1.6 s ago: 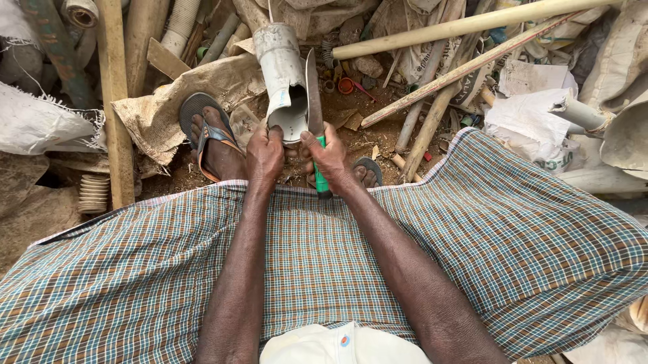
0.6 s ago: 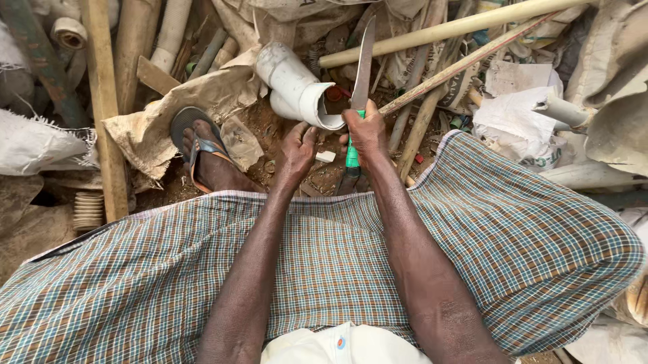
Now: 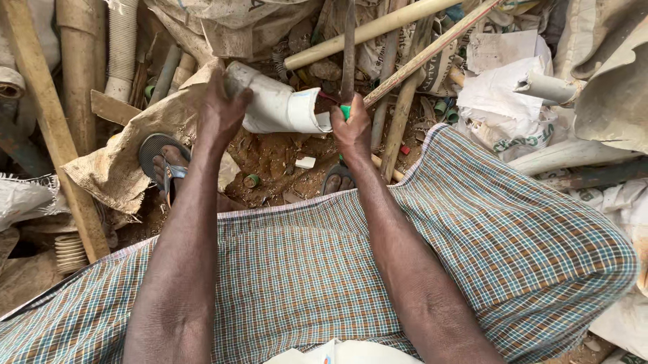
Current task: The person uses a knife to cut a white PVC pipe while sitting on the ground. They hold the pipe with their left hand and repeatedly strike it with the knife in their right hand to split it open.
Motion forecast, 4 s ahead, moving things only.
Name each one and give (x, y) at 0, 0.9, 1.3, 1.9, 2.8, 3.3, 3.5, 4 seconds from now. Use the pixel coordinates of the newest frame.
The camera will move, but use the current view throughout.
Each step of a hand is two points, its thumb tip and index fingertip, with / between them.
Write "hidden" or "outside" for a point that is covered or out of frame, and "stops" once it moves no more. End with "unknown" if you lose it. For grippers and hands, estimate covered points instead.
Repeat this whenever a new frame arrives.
white PVC pipe fitting: (276, 103) (232, 132) (222, 130) (235, 137) (231, 134) (234, 123) (230, 126) (230, 132)
knife with green handle: (347, 79) (310, 59) (265, 109) (305, 76) (299, 83) (258, 118) (267, 98) (275, 93)
left hand: (248, 88)/(229, 73) (198, 153)/(194, 144) (192, 150)/(189, 146) (207, 155)/(206, 151) (196, 149)/(195, 150) (200, 149)/(200, 150) (204, 155)/(208, 152) (200, 150)/(199, 149)
right hand: (338, 106)/(343, 99) (290, 112)/(302, 87) (276, 159)/(287, 149) (302, 132)/(311, 122) (296, 138)/(305, 122) (270, 148)/(281, 131) (272, 155)/(281, 136) (288, 134)/(299, 119)

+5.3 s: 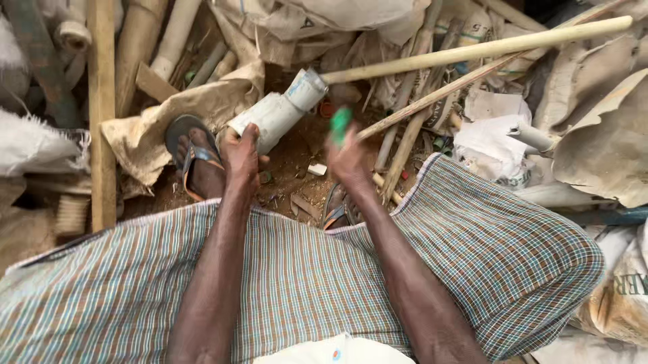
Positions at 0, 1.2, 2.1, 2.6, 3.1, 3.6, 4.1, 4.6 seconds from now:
white PVC pipe fitting: (275, 111) (267, 125) (278, 128) (279, 127) (282, 130) (282, 133) (275, 126) (275, 130)
knife with green handle: (340, 109) (346, 112) (285, 146) (304, 130) (300, 132) (304, 136) (295, 131) (296, 135)
left hand: (253, 129)/(252, 133) (241, 129)/(244, 138) (250, 131)/(253, 142) (255, 135)/(255, 148) (263, 142)/(262, 150) (267, 139)/(264, 150) (248, 132)/(251, 145) (243, 132)/(248, 142)
right hand: (328, 138)/(336, 127) (339, 150)/(340, 150) (290, 169)/(288, 156) (310, 162)/(313, 143) (303, 157)/(311, 138) (308, 157)/(308, 150) (305, 161)/(313, 144) (304, 157)/(307, 138)

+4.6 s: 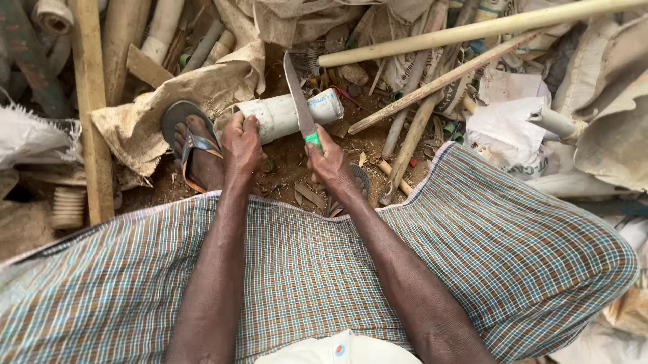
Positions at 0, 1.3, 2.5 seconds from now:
knife with green handle: (306, 121) (317, 128) (312, 124)
left hand: (252, 117)/(256, 128) (268, 120)/(264, 132) (258, 108)/(259, 120)
right hand: (313, 144)/(317, 124) (300, 160)/(311, 123) (312, 148)/(318, 119)

